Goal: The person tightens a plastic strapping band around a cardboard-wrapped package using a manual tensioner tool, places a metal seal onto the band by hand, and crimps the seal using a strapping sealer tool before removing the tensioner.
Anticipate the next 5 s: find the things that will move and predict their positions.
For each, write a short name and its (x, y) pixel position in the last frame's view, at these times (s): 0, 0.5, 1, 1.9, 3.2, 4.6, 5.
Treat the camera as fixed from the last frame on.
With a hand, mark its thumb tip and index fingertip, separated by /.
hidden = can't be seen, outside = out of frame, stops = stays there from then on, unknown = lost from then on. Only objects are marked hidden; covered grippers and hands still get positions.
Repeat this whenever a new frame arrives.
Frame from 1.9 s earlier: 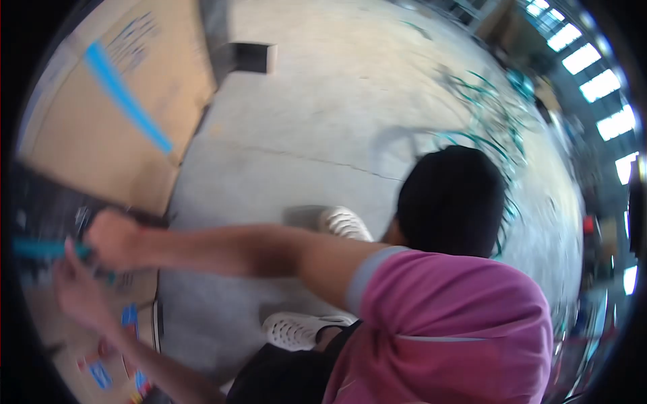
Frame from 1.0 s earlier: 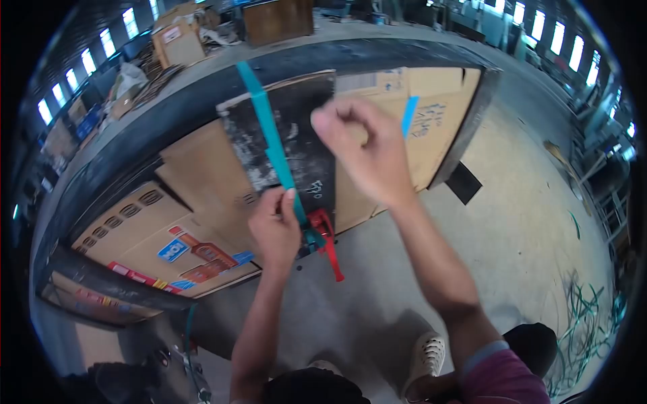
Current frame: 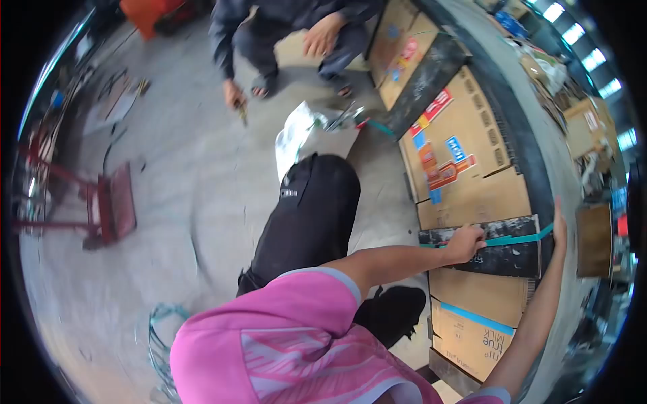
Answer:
white plastic bag: (305, 139) (305, 139) (320, 151) (319, 156) (319, 157) (379, 175) (379, 175)
small metal seal: hidden hidden hidden hidden hidden (418, 184) (482, 224)
green plastic strapping band: (508, 240) (496, 248) (496, 248) (496, 248) (496, 248) (496, 248) (499, 236)
left hand: (483, 246)/(481, 241) (453, 236)/(460, 227) (337, 133)/(331, 129) (289, 145)/(266, 132) (304, 170)/(307, 168) (416, 182)/(420, 180) (483, 228)/(483, 222)
right hand: (558, 200)/(558, 203) (560, 199)/(562, 205) (553, 225)/(551, 216) (317, 189)/(318, 185) (328, 172)/(332, 172) (442, 204)/(448, 196) (481, 251)/(485, 252)

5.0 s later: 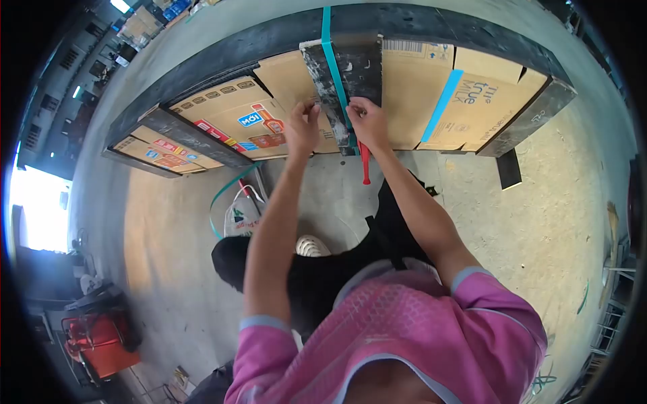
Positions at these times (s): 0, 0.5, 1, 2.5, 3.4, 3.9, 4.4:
small metal seal: (314, 106) (326, 118) (336, 112) (344, 109) stops
left hand: (318, 106)/(313, 105) (326, 116)/(325, 118) (336, 112)/(333, 110) (345, 110)/(339, 110) (343, 116)/(349, 117) (347, 117)/(353, 118) (347, 117)/(347, 115)
right hand: (347, 107)/(351, 100) (343, 108)/(348, 105) (347, 106)/(349, 106) (349, 111)/(351, 108) (347, 110)/(350, 109) (349, 109)/(351, 109) (353, 115)/(356, 113)

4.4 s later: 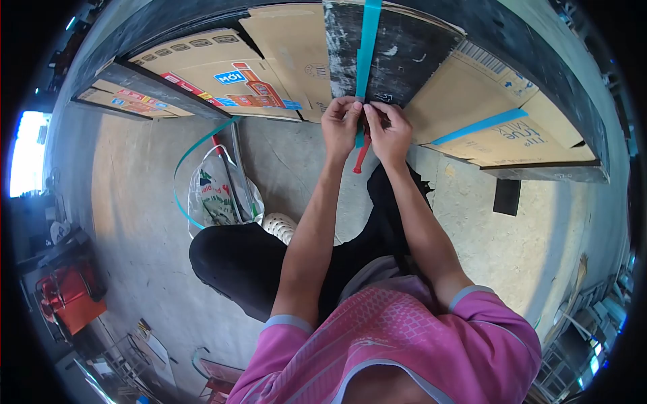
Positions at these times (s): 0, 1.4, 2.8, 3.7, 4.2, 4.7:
white plastic bag: (224, 196) (224, 196) (203, 259) (222, 256) (227, 250) (216, 261)
long-handled metal strap sealer: (235, 182) (235, 182) (167, 246) (237, 232) (250, 231) (207, 256)
left hand: (359, 104)/(359, 99) (199, 225)/(194, 216) (161, 286)/(161, 286) (248, 302)/(251, 294) (222, 308)/(224, 305) (175, 362)/(175, 363)
right hand: (369, 107)/(373, 103) (245, 174)/(252, 169) (181, 240)/(170, 229) (240, 214)/(242, 214) (265, 241)/(280, 245) (315, 267)/(331, 263)

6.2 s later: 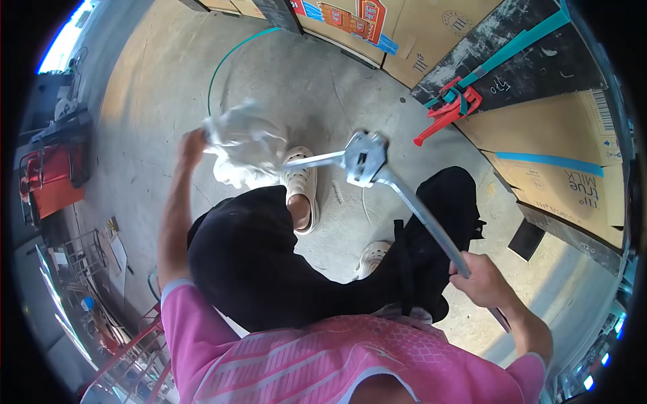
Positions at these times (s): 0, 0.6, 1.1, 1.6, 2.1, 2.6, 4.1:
white plastic bag: (246, 146) (187, 157) (187, 152) (186, 149) (187, 164) stops
long-handled metal strap sealer: (364, 159) (323, 122) (423, 72) (414, 87) outside (477, 58) (473, 107)
left hand: (204, 134)/(204, 135) (156, 154)/(135, 143) (243, 156)/(223, 134) (210, 170)/(203, 173) (157, 196)/(129, 180) (191, 108)/(182, 107) (261, 67)/(241, 65)
right hand: (454, 277)/(458, 273) (471, 279)/(477, 272) (511, 290)/(517, 281) (504, 282)/(507, 272) (529, 268)/(536, 250) (519, 327)/(524, 317) (525, 270)/(533, 288)

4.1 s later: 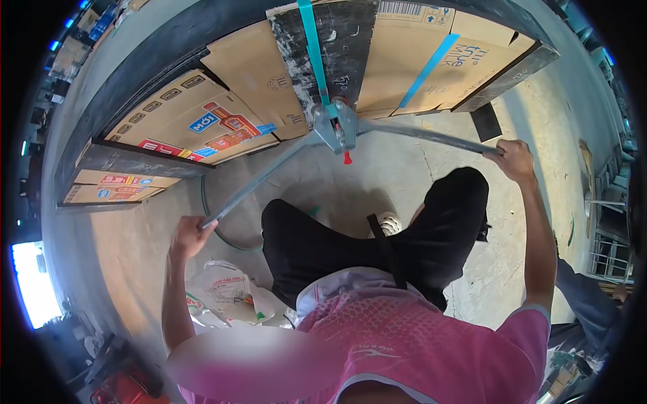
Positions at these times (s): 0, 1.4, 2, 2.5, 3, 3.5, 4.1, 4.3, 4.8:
long-handled metal strap sealer: (336, 125) (346, 93) (335, 116) (333, 110) (332, 108) (327, 113) (332, 109) (330, 109) (326, 112)
left hand: (215, 223)/(203, 232) (203, 208)/(189, 218) (221, 206)/(209, 216) (223, 208)/(212, 221) (277, 253)/(269, 271) (261, 253)/(277, 273) (326, 256)/(339, 277) (354, 256)/(367, 273) (229, 222)/(224, 220)
right hand: (487, 154)/(506, 157) (506, 142)/(525, 148) (472, 149)/(490, 152) (470, 151)/(492, 157) (455, 197)/(473, 214) (464, 193)/(476, 224) (442, 216)/(445, 247) (400, 252)/(400, 275) (489, 170)/(490, 169)

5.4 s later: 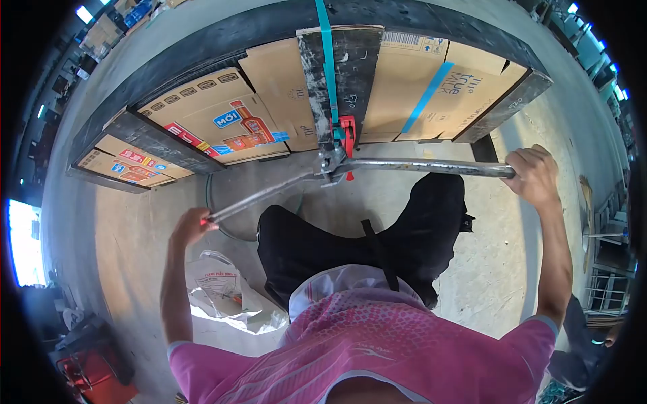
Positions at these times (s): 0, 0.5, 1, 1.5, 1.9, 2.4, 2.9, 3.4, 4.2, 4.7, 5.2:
red strap tensioner: (348, 136) (348, 136) (348, 136) (348, 136) (348, 136) (362, 121) (394, 106) (445, 205) (383, 349) (281, 302) (230, 285)
long-handled metal strap sealer: (332, 167) (452, 201) (484, 270) (466, 279) (458, 289) (458, 289) (458, 289) (458, 289) (458, 289) (458, 289) hidden
left hand: (218, 226)/(211, 221) (349, 205)/(346, 195) (355, 199)/(356, 193) (323, 38)/outside (321, 35)/(327, 7) (272, 27)/(268, 4) (293, 31)/(288, 5) (319, 39)/(323, 7) (377, 247)/(376, 220) (287, 247)/(280, 230) (354, 215)/(365, 194)
right hand: (505, 169)/(519, 168) (580, 229)/(588, 216) (543, 317)/(553, 315) (436, 341)/(439, 346) (406, 178)/(407, 174) (339, 151)/(348, 139) (398, 150)/(405, 142) (442, 212)/(434, 215) (437, 256)/(438, 245) (397, 262)/(394, 256) (363, 226)/(363, 223)

